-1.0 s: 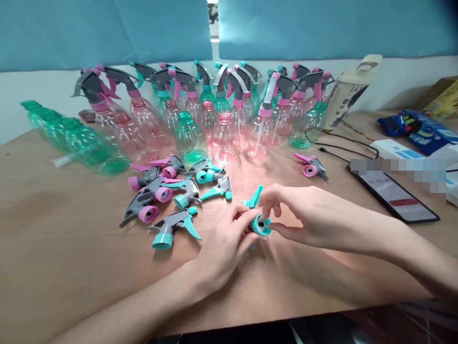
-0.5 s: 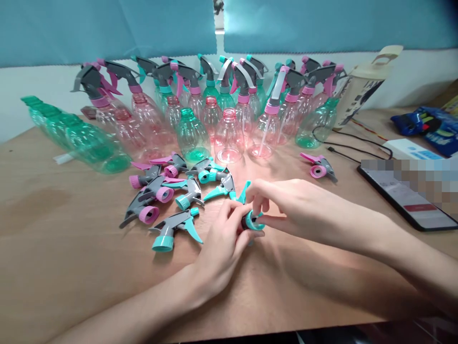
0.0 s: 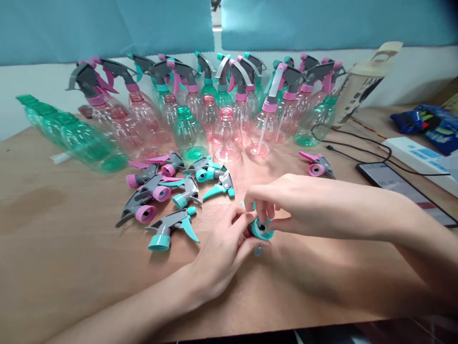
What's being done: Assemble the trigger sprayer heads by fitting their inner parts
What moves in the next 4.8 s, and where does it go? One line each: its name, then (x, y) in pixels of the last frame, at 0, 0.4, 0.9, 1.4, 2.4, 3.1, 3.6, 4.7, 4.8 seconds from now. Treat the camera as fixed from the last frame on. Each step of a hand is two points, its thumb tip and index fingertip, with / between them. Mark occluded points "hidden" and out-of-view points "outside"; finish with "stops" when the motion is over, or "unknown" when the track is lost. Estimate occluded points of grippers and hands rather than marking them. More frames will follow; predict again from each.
teal and grey sprayer head: (259, 226) (253, 216) (285, 199) (301, 197) (333, 192) stops
teal and grey sprayer head: (225, 183) (225, 183) (225, 183) (225, 183) (225, 194) (251, 212) (238, 209) (238, 215) (239, 215)
small white gasket: hidden hidden hidden hidden hidden hidden (231, 211) (241, 223) (242, 223)
left hand: (260, 237)/(265, 226) (257, 231)/(262, 213) (255, 234)/(256, 218) (254, 236)/(260, 230) (227, 211)/(231, 213) (229, 203)/(230, 198) (242, 220)/(230, 202) (245, 230)/(246, 212) (247, 231)/(247, 213)
right hand: (272, 220)/(267, 226) (260, 217)/(253, 200) (281, 214)/(280, 205) (284, 206)/(279, 188) (223, 210)/(215, 196) (251, 203)/(251, 210) (253, 211)/(254, 190) (241, 244)/(238, 219) (242, 244)/(238, 221)

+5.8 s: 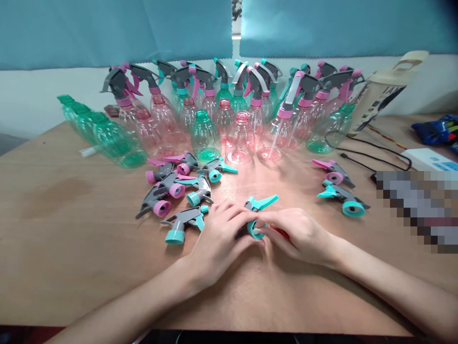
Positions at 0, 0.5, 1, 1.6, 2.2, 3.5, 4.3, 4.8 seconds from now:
teal and grey sprayer head: (255, 220) (250, 216) (244, 204) (228, 186) (235, 194) (246, 209) (245, 215) (251, 218)
small white gasket: (258, 229) (277, 229) (263, 203) (248, 178) (267, 189) (248, 215) (248, 220) (254, 224)
left hand: (261, 239)/(263, 223) (261, 233)/(261, 218) (253, 220)/(251, 204) (235, 199)/(231, 182) (244, 209)/(239, 191) (259, 228)/(252, 208) (260, 230)/(251, 214) (264, 234)/(255, 216)
right hand: (264, 230)/(254, 229) (281, 222)/(277, 230) (265, 203)/(266, 208) (244, 181)/(251, 177) (264, 193)/(259, 192) (260, 215)/(251, 220) (260, 220)/(253, 222) (261, 221)/(258, 227)

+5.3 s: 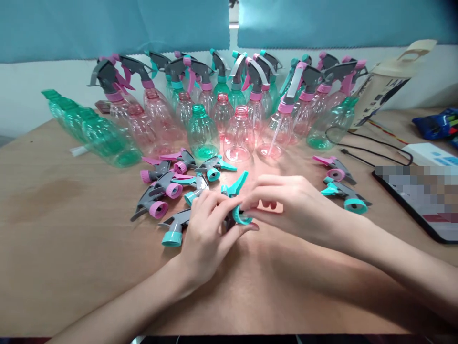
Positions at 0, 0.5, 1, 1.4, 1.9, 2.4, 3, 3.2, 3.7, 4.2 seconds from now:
teal and grey sprayer head: (238, 207) (242, 209) (239, 203) (236, 202) (242, 198) (323, 190) (313, 178) stops
pink and grey sprayer head: (168, 183) (168, 183) (168, 183) (168, 183) (168, 183) (168, 183) (168, 183) (172, 188) (174, 210) (180, 213)
teal and grey sprayer head: (177, 226) (177, 226) (177, 226) (177, 226) (177, 226) (177, 226) (177, 226) (177, 226) (191, 240) (217, 251)
teal and grey sprayer head: (198, 188) (198, 188) (198, 188) (198, 188) (198, 188) (198, 188) (198, 188) (195, 194) (204, 206) (208, 211)
teal and grey sprayer head: (213, 168) (213, 168) (213, 168) (213, 168) (213, 168) (213, 168) (209, 172) (207, 168) (225, 182) (232, 189)
pink and grey sprayer head: (150, 201) (150, 201) (150, 201) (150, 201) (150, 201) (150, 201) (150, 201) (156, 207) (163, 229) (163, 229)
pink and grey sprayer head: (157, 169) (157, 169) (157, 169) (157, 169) (157, 169) (157, 169) (148, 168) (148, 173) (147, 183) (145, 193)
pink and grey sprayer head: (183, 161) (183, 161) (183, 161) (183, 161) (183, 161) (183, 161) (183, 161) (183, 164) (190, 176) (194, 172)
small white gasket: (243, 213) (250, 215) (246, 206) (250, 204) (254, 202) hidden hidden hidden hidden hidden
left hand: (251, 220)/(248, 204) (255, 221)/(257, 202) (254, 217)/(254, 190) (249, 212)/(248, 194) (250, 213)/(261, 197) (354, 197)/(353, 189) (160, 163)/(166, 158) (180, 174)/(181, 161) (183, 196)/(189, 182) (186, 230)/(197, 217)
right hand: (249, 212)/(246, 216) (260, 210)/(250, 221) (255, 201)/(254, 208) (247, 203)/(246, 205) (273, 255)/(269, 261) (324, 131)/(311, 111) (210, 208)/(206, 175) (186, 224)/(186, 171) (197, 243)/(201, 189) (224, 242)/(218, 196)

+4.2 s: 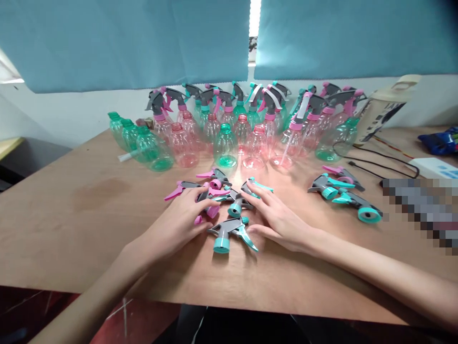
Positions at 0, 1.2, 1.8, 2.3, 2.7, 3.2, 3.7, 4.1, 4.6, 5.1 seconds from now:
pink and grey sprayer head: (210, 205) (262, 198) (262, 203) (264, 204) (267, 209) (270, 216) (271, 221) (263, 199) (266, 202) (295, 217)
teal and grey sprayer head: (235, 203) (229, 195) stops
pink and grey sprayer head: (196, 218) (183, 215) stops
small white gasket: hidden (266, 199) (268, 203) (269, 206) (271, 212) (275, 219) (278, 224) (283, 210) (287, 203) (299, 187)
left hand: (216, 219)/(224, 210) (272, 206)/(272, 188) (268, 211)/(270, 200) (270, 214)/(272, 202) (272, 216)/(276, 206) (274, 224)/(278, 215) (276, 233)/(281, 222) (269, 210)/(271, 201) (271, 213)/(274, 202) (303, 232)/(305, 222)
right hand: (247, 231)/(241, 194) (279, 203)/(269, 198) (279, 217)/(270, 203) (282, 230)/(272, 204) (280, 231)/(272, 209) (281, 229)/(277, 218) (284, 224)/(283, 230) (294, 210)/(291, 212) (289, 206)/(285, 193) (300, 188)/(294, 190)

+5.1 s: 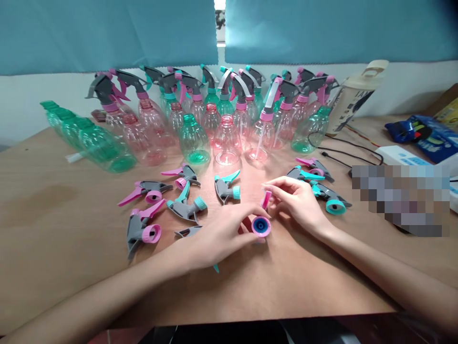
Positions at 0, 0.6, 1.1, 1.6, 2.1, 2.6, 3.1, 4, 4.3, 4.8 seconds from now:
pink and grey sprayer head: (260, 221) (248, 219) (250, 220) (249, 223) (253, 223) (251, 222) (252, 221) (249, 218) (249, 218) (255, 229)
small white gasket: (267, 186) (254, 224) (251, 223) (252, 225) (257, 225) (257, 223) (258, 222) (254, 218) (253, 216) hidden
left hand: (267, 238)/(270, 225) (254, 234)/(257, 219) (254, 232)/(260, 223) (257, 236)/(259, 223) (260, 237)/(265, 220) (260, 234)/(263, 220) (258, 232)/(264, 226) (256, 231)/(263, 220) (257, 229)/(262, 215) (262, 235)/(262, 209)
right hand: (266, 188)/(263, 189) (261, 224)/(250, 223) (264, 214)/(254, 206) (264, 228)/(254, 222) (270, 228)/(264, 219) (266, 223)/(259, 215) (272, 215)/(259, 211) (260, 221)/(255, 221) (266, 226)/(261, 219) (259, 241)/(255, 221)

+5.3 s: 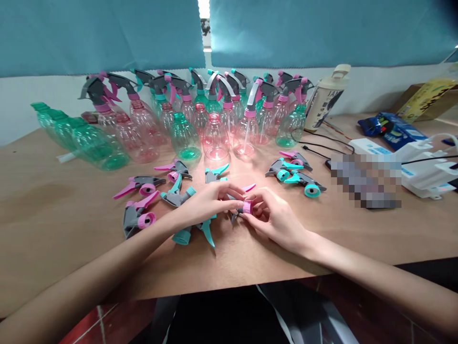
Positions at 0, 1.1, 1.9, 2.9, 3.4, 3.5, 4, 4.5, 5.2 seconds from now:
teal and grey sprayer head: (306, 183) (306, 183) (306, 183) (306, 183) (306, 183) (306, 183) (291, 186) (281, 188) (280, 185)
teal and grey sprayer head: (279, 169) (279, 169) (279, 169) (279, 169) (279, 169) (279, 169) (262, 182) stops
pink and grey sprayer head: (241, 205) (286, 166) (285, 171) (285, 171) (285, 171) (282, 172) (270, 174) (267, 170) (277, 163)
teal and grey sprayer head: (198, 227) (197, 229) (242, 233) (223, 202) (219, 203) (219, 202) (221, 200) (222, 203) (224, 203)
pink and grey sprayer head: (296, 160) (296, 160) (296, 160) (296, 160) (296, 160) (296, 160) (294, 165) (286, 163) (290, 163)
left hand: (247, 205)/(249, 198) (185, 235)/(204, 223) (239, 242)/(242, 237) (226, 210)/(224, 200) (227, 211)/(226, 199) (226, 211)/(226, 199) (228, 209)/(227, 198) (227, 211)/(230, 200) (224, 211)/(230, 197)
right hand: (247, 217)/(246, 205) (286, 174)/(288, 161) (244, 190)/(238, 182) (248, 176)/(251, 178) (237, 194)/(237, 188) (258, 177)/(258, 172) (267, 187)/(273, 164) (275, 177)/(265, 169) (255, 184)/(249, 182)

